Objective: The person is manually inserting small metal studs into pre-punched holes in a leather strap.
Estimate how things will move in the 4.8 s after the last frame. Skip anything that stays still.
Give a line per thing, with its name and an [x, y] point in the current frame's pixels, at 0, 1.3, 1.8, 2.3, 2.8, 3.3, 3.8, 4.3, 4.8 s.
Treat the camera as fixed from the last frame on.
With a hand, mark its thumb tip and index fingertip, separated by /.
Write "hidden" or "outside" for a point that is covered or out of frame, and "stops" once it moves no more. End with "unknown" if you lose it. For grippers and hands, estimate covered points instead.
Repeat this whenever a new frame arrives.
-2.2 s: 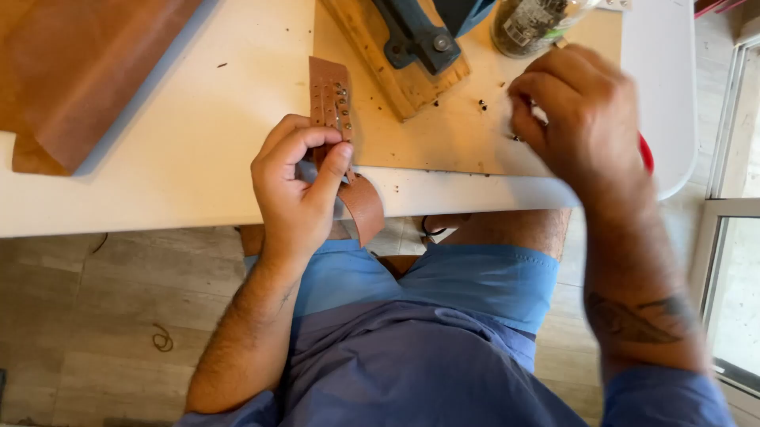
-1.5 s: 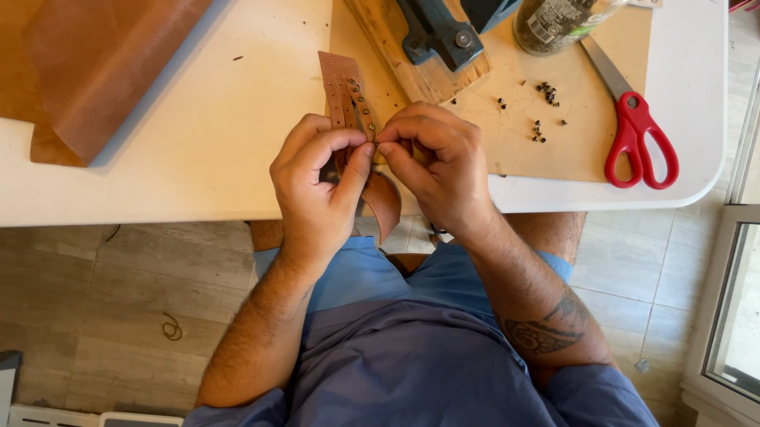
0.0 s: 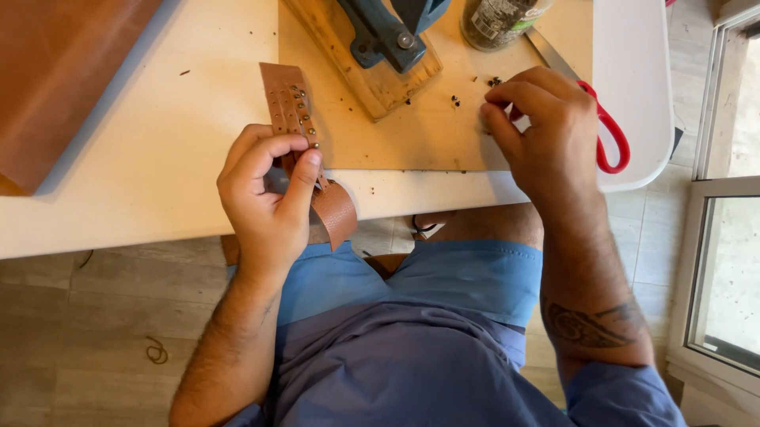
left hand: [312, 148]/[309, 146] [323, 158]/[316, 139] [322, 158]/[316, 138] [333, 154]/[327, 138] [318, 150]/[311, 135] [314, 153]/[306, 135] [315, 153]/[309, 138] [317, 154]/[309, 136] [317, 151]/[292, 141]
right hand: [489, 101]/[491, 104] [332, 149]/[330, 144] [325, 159]/[340, 136] [330, 158]/[345, 139] [387, 141]/[385, 136] [497, 84]/[500, 83] [502, 82]/[503, 81] [501, 77]/[508, 82] [330, 149]/[326, 147]

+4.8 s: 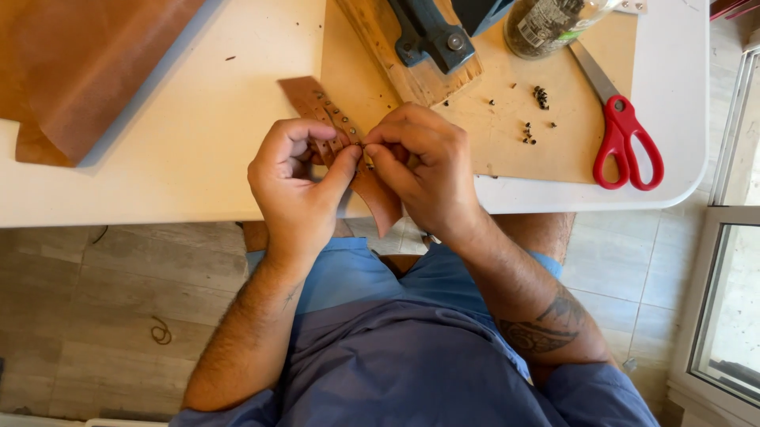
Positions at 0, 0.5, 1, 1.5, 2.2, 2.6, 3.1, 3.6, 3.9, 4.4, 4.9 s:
small metal stud: hidden hidden hidden hidden hidden [405, 154] [365, 157] [367, 161] [369, 163] hidden hidden
left hand: [356, 143]/[334, 132] [354, 144]/[340, 146] [357, 143]/[349, 149] [346, 144]/[324, 130] [350, 147]/[329, 132] [356, 152]/[335, 135] [360, 153]/[336, 130] [365, 154]/[341, 140] [365, 152]/[347, 149] [365, 158]/[346, 139] [357, 159]/[334, 133]
right hand: [369, 142]/[367, 140] [365, 141]/[366, 141] [366, 143]/[366, 141] [546, 106]/[546, 103] [564, 113]/[556, 111] [410, 154]/[409, 160] [369, 156]/[371, 162] [368, 170]/[374, 165] [367, 169]/[372, 165] [386, 160]/[386, 161] [541, 87]/[551, 94]

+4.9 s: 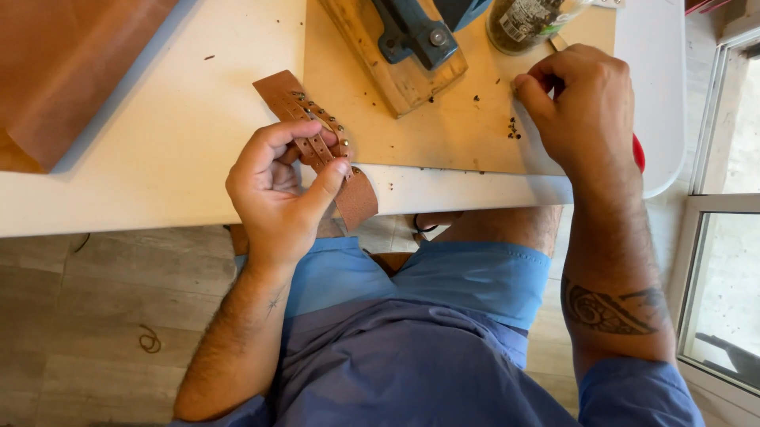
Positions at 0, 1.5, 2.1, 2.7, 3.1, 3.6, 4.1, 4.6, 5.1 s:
brown leather strap with punched holes: [324, 146] [318, 149] [320, 148] [318, 150] [320, 149] [328, 148] [330, 141] [337, 129] [337, 126]
left hand: [342, 157]/[318, 131] [342, 149]/[320, 142] [339, 148]/[318, 139] [341, 150]/[315, 142] [339, 150]/[323, 146] [340, 150]/[335, 153] [339, 152]/[313, 123] [348, 151]/[304, 102] [341, 148]/[303, 106]
right hand: [525, 81]/[534, 87] [342, 152]/[350, 148] [343, 151]/[348, 145] [347, 152]/[350, 154] [346, 149]/[347, 148] [352, 151]/[353, 156] [351, 146]/[356, 147] [404, 143]/[408, 141] [535, 121]/[526, 110]

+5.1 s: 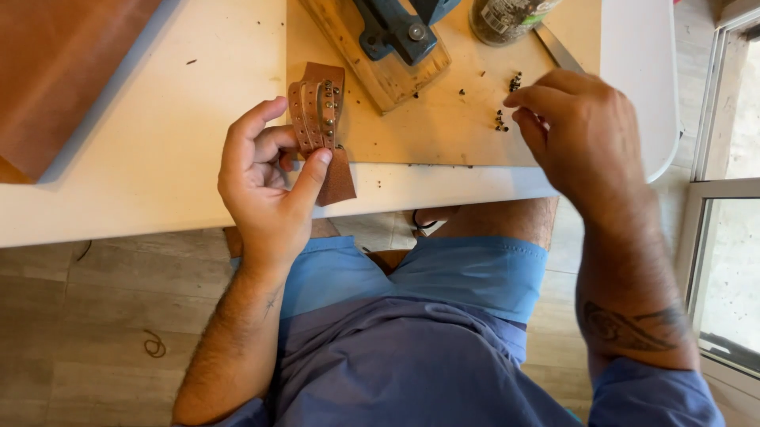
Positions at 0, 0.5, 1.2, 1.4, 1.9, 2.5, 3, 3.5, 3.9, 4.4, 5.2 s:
brown leather strap with punched holes: [318, 126] [317, 127] [321, 130] [322, 128] [323, 137] [328, 137] [333, 139] [337, 135] [336, 137] [322, 135] [326, 131]
small metal stud: hidden [498, 119] [340, 141] [338, 144] [340, 147] [342, 151] [349, 155] [351, 146] [348, 153] hidden hidden
left hand: [323, 148]/[283, 107] [321, 145]/[282, 107] [327, 150]/[289, 120] [329, 150]/[291, 124] [329, 157]/[300, 142] [336, 145]/[314, 141] [335, 151]/[315, 147] [340, 150]/[318, 139] [341, 153]/[320, 139] [326, 152]/[284, 117] [325, 143]/[297, 112]
right hand: [521, 113]/[511, 102] [516, 104]/[508, 106] [345, 137]/[344, 144] [337, 143]/[343, 150] [338, 155]/[344, 151] [342, 151]/[344, 156] [339, 160]/[349, 161] [339, 158]/[347, 159] [346, 162]/[352, 159] [460, 133]/[468, 132] [531, 120]/[526, 133]

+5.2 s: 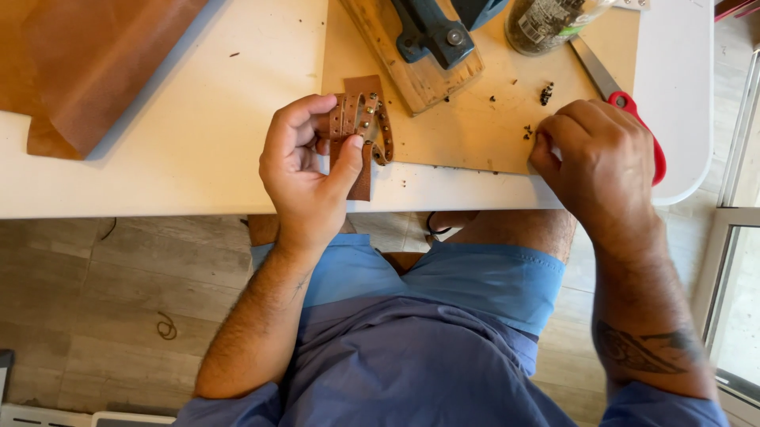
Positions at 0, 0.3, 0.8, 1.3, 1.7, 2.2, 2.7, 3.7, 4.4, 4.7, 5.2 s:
brown leather strap with punched holes: [357, 123] [365, 125] [358, 127] [359, 126] [360, 125] [360, 126] [362, 125] [375, 130] [376, 123] [371, 122] [366, 118]
small metal stud: hidden [417, 151] [374, 133] [373, 135] [374, 135] [372, 134] [376, 136] hidden hidden hidden hidden
left hand: [355, 136]/[332, 103] [368, 136]/[334, 107] [361, 138]/[337, 120] [358, 137]/[341, 124] [360, 136]/[344, 125] [363, 134]/[353, 131] [365, 136]/[337, 129] [374, 144]/[356, 140] [371, 149]/[338, 129] [369, 146]/[339, 128] [370, 146]/[332, 115]
right hand: [559, 127]/[553, 139] [422, 144]/[419, 146] [376, 132]/[376, 132] [374, 134]/[375, 137] [376, 134]/[376, 140] [371, 133]/[375, 138] [375, 137]/[379, 137] [382, 140]/[394, 142] [380, 149]/[388, 141] [370, 144]/[381, 142] [383, 149]/[396, 143]

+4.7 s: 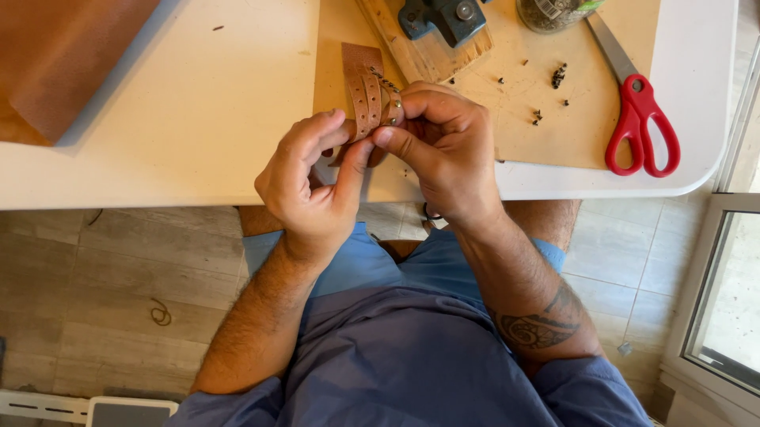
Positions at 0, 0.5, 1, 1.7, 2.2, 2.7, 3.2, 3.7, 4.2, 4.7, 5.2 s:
brown leather strap with punched holes: [372, 109] [366, 106] [367, 107] [367, 99] [356, 100] stops
small metal stud: hidden hidden hidden hidden hidden hidden [554, 110] [554, 110] [554, 110] [548, 115] [494, 138]
left hand: [369, 136]/[336, 117] [370, 136]/[329, 102] [371, 136]/[340, 108] [377, 135]/[344, 98] [360, 124]/[317, 89] [366, 126]/[324, 92] [366, 128]/[327, 94] stops
right hand: [370, 134]/[382, 132] [384, 140]/[398, 133] [390, 130]/[386, 131] [375, 123]/[390, 122] [541, 130]/[548, 126] [540, 113]/[551, 123] [555, 112]/[560, 115] [562, 109]/[567, 109] [563, 111]/[563, 109] [560, 103]/[560, 118] [486, 135]/[494, 140]

